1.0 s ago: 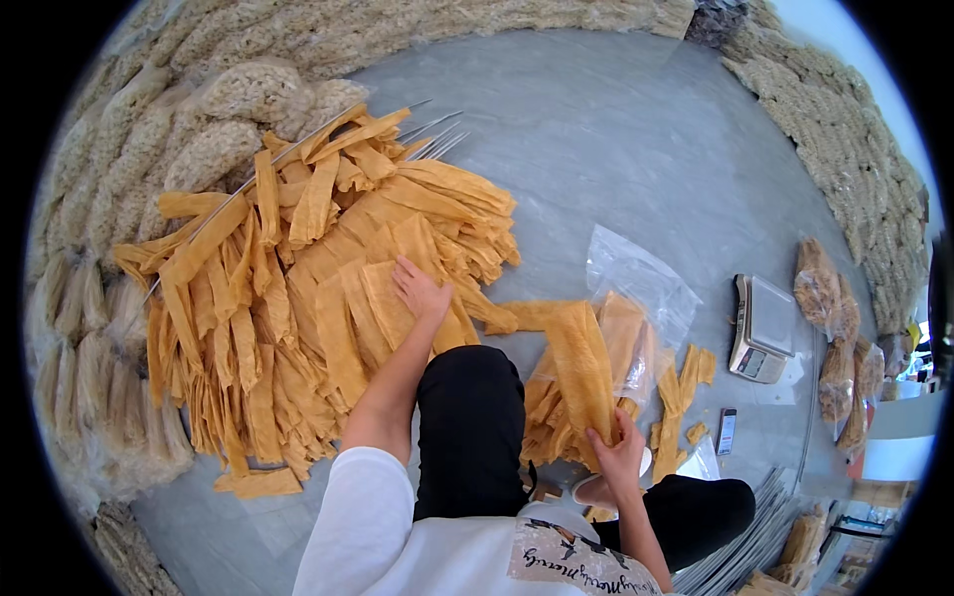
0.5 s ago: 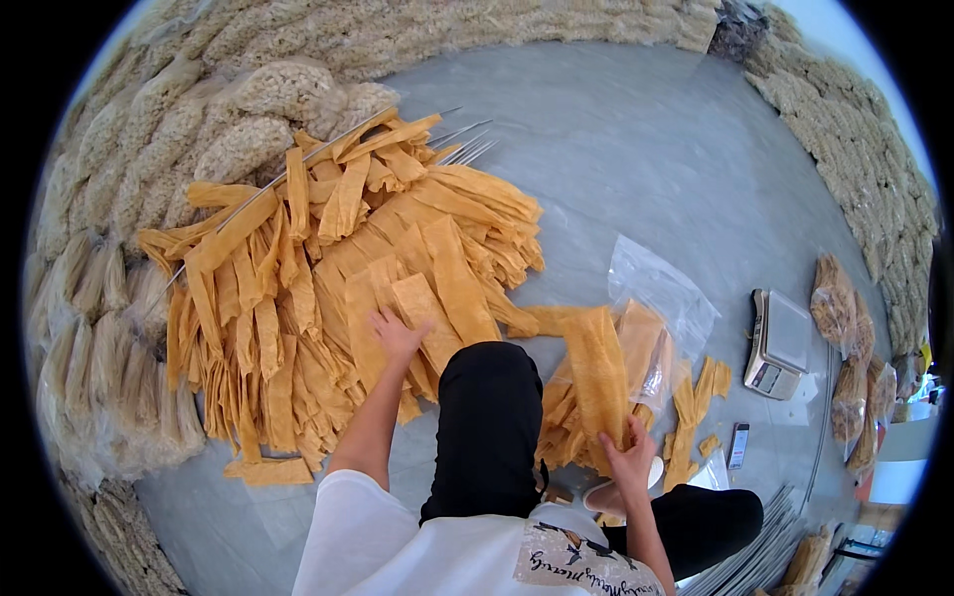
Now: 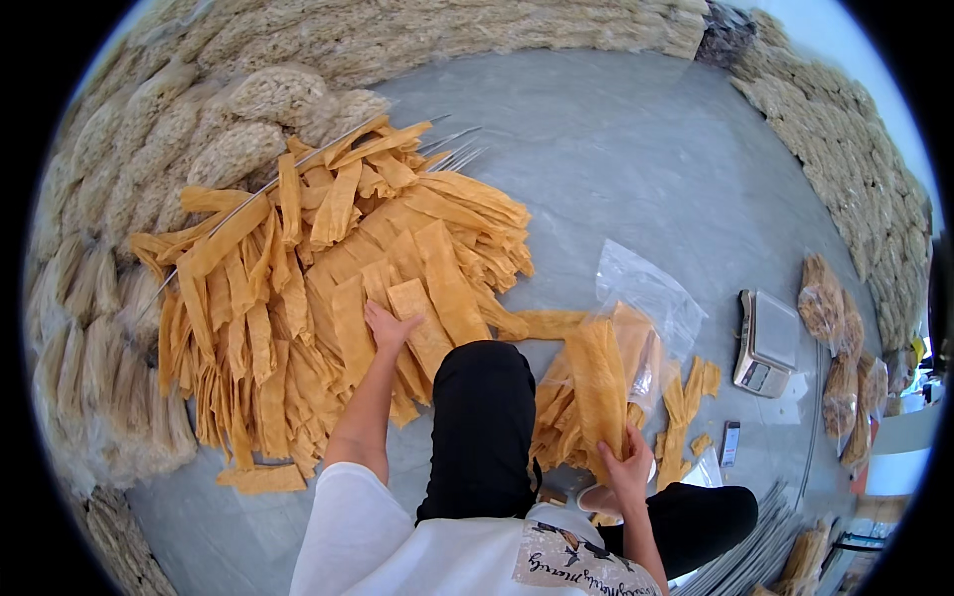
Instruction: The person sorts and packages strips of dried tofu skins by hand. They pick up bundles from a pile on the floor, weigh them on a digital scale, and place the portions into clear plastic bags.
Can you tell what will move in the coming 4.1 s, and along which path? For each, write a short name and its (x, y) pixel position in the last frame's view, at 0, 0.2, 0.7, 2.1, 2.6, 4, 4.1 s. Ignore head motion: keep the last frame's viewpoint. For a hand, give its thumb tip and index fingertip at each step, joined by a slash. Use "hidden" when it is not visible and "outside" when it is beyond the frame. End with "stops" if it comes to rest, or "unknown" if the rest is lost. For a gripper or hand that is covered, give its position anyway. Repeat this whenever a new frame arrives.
bundle of dried tofu skin strips: (599, 387) (595, 390) (621, 391) (623, 425) (683, 463) (630, 413) (630, 413)
bundle of dried tofu skin strips: (408, 316) (413, 311) (410, 296) (666, 424) (706, 465) hidden hidden
clear plastic bag: (645, 317) (645, 317) (645, 317) (645, 317) (626, 324) (639, 340) (638, 339)
left hand: (421, 318)/(370, 298) (428, 314)/(377, 304) (414, 300)/(395, 282) (642, 414)/(630, 376) (662, 390)/(668, 352) (615, 408)/(629, 403) (617, 409)/(630, 403)
right hand: (601, 444)/(620, 425) (597, 448)/(617, 430) (616, 448)/(631, 429) (620, 452)/(633, 415) (687, 475)/(682, 451) (637, 429)/(639, 432) (638, 429)/(645, 430)

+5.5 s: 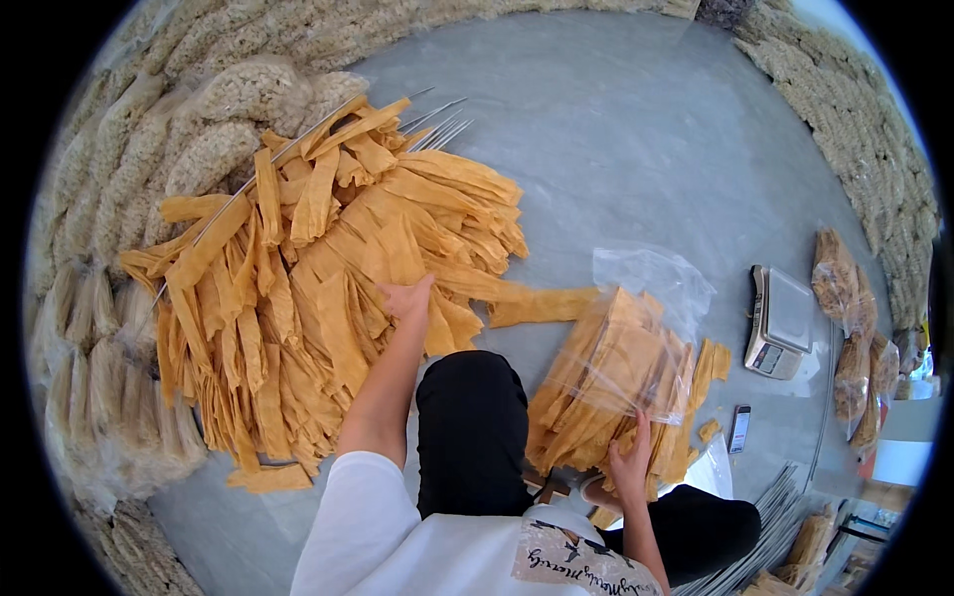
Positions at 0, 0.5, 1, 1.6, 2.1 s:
bundle of dried tofu skin strips: (408, 274) (430, 207) (653, 282) (666, 393) (705, 439)
clear plastic bag: (637, 334) (663, 337) (663, 337) (663, 337) (637, 324)
left hand: (434, 277)/(376, 284) (432, 247)/(381, 197) (629, 344)/(662, 269) (667, 396)/(654, 366) (666, 372)/(660, 342)
right hand: (617, 443)/(641, 409) (622, 435)/(643, 396) (723, 418)/(746, 348) (632, 455)/(706, 403) (691, 467)/(708, 426)

